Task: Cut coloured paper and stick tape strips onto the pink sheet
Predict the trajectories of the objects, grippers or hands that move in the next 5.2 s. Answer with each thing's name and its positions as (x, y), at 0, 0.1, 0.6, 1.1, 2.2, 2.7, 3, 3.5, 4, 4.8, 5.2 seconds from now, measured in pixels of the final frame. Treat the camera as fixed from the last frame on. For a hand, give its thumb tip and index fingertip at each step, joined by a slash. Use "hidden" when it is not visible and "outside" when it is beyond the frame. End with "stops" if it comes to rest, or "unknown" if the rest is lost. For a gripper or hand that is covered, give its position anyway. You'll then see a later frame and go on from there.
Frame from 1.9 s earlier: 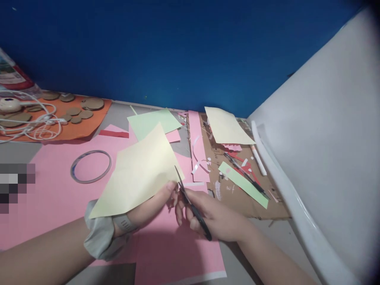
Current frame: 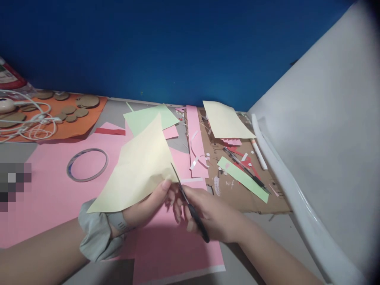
pale yellow paper sheet: (138, 169) (138, 172) (139, 166) (139, 169) (138, 164) (138, 163) (138, 162) stops
black-handled scissors: (187, 199) (187, 199) (186, 195) (184, 195) (181, 188) (180, 186) (180, 184) (180, 185) (180, 184) (178, 180) (179, 180)
left hand: (171, 177)/(175, 212) (170, 173)/(173, 208) (171, 173)/(182, 215) (173, 172)/(172, 198) (171, 169)/(174, 193) (170, 169)/(174, 188) (170, 168)/(174, 190) (167, 167)/(174, 187) (166, 168)/(175, 185) (166, 165)/(173, 183) (166, 164)/(173, 184)
right hand: (187, 226)/(176, 209) (186, 225)/(177, 213) (184, 221)/(181, 213) (177, 221)/(179, 211) (180, 206)/(178, 209) (180, 203)/(178, 209) (179, 200)/(175, 210) (176, 199)/(175, 211) (175, 197)/(176, 211) (176, 194)/(178, 210) (179, 192)/(177, 208)

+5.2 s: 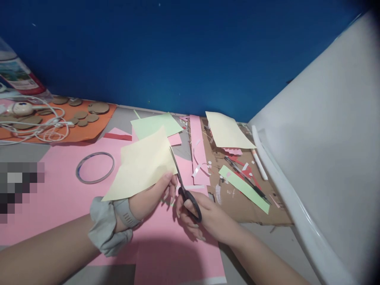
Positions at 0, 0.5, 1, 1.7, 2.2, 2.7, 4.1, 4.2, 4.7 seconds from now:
pale yellow paper sheet: (143, 165) (143, 164) (142, 164) (143, 163) (142, 165) (176, 185) (133, 133) (128, 131) (135, 135)
black-handled scissors: (182, 186) (182, 186) (182, 186) (181, 185) (199, 175) (244, 163) (202, 183) (200, 182) (195, 184)
left hand: (171, 169)/(176, 189) (171, 169)/(177, 187) (170, 169)/(176, 189) (171, 168)/(176, 189) (171, 173)/(174, 195) (187, 224)/(187, 222) (153, 153)/(155, 183) (148, 150)/(153, 180) (159, 154)/(162, 187)
right hand: (183, 197)/(180, 213) (182, 195)/(181, 213) (180, 195)/(182, 213) (178, 194)/(180, 214) (202, 180)/(186, 195) (210, 173)/(208, 173) (207, 193)/(197, 208) (204, 194)/(194, 208) (196, 192)/(184, 206)

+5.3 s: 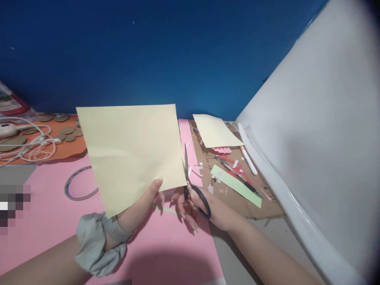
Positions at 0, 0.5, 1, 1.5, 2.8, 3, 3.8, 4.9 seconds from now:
pale yellow paper sheet: (133, 154) (140, 157) (139, 157) (138, 157) (141, 157) (141, 157) (140, 156) hidden
left hand: (159, 176)/(157, 209) (164, 182)/(163, 212) stops
right hand: (189, 189)/(182, 206) (190, 185)/(188, 205) (188, 188)/(186, 200) (190, 185)/(186, 202) (193, 186)/(184, 200) stops

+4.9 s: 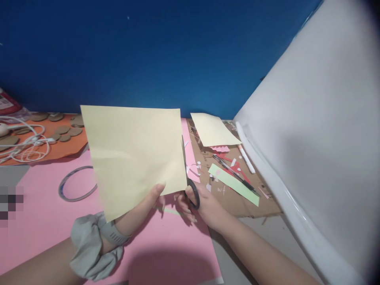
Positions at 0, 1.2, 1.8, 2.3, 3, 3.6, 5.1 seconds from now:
pale yellow paper sheet: hidden (140, 158) (141, 159) (141, 158) (142, 158) (145, 159) (156, 165)
black-handled scissors: (188, 176) (186, 175) (185, 174) (186, 173) (186, 173) (190, 179) (202, 168)
right hand: (184, 182)/(180, 199) (182, 181)/(178, 197) (181, 181)/(178, 197) (179, 181)/(178, 197) (180, 181)/(178, 197) (190, 184)/(180, 204) (197, 171)/(180, 180)

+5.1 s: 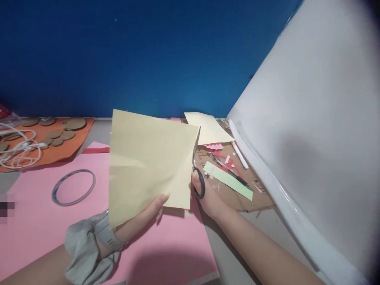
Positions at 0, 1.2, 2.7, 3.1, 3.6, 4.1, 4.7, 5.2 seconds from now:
right hand: (190, 169)/(175, 179) (190, 168)/(172, 171) (186, 168)/(185, 185) stops

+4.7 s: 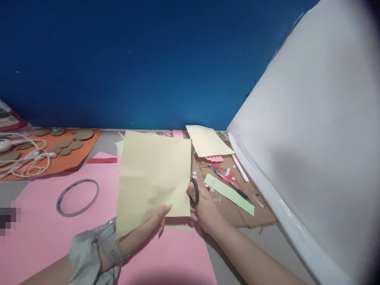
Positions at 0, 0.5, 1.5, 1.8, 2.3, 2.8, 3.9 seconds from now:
pale yellow paper sheet: (155, 180) (153, 177) (136, 167) (154, 179) (141, 168) (132, 166) (102, 177)
black-handled scissors: (192, 175) (192, 174) (186, 204) (187, 202) (195, 196) (202, 176) (176, 197)
thin yellow paper strip: hidden hidden (194, 229) (193, 221) hidden hidden (162, 162)
left hand: (165, 206)/(155, 232) (165, 205)/(155, 233) (144, 184)/(164, 189) (157, 199)/(172, 201) (152, 189)/(156, 182) (151, 185)/(160, 203) (156, 193)/(153, 214)
right hand: (186, 181)/(187, 195) (186, 180)/(187, 195) (220, 210)/(183, 246) (219, 205)/(183, 243) (231, 211)/(188, 242) (182, 189)/(180, 187) (174, 209)/(165, 214)

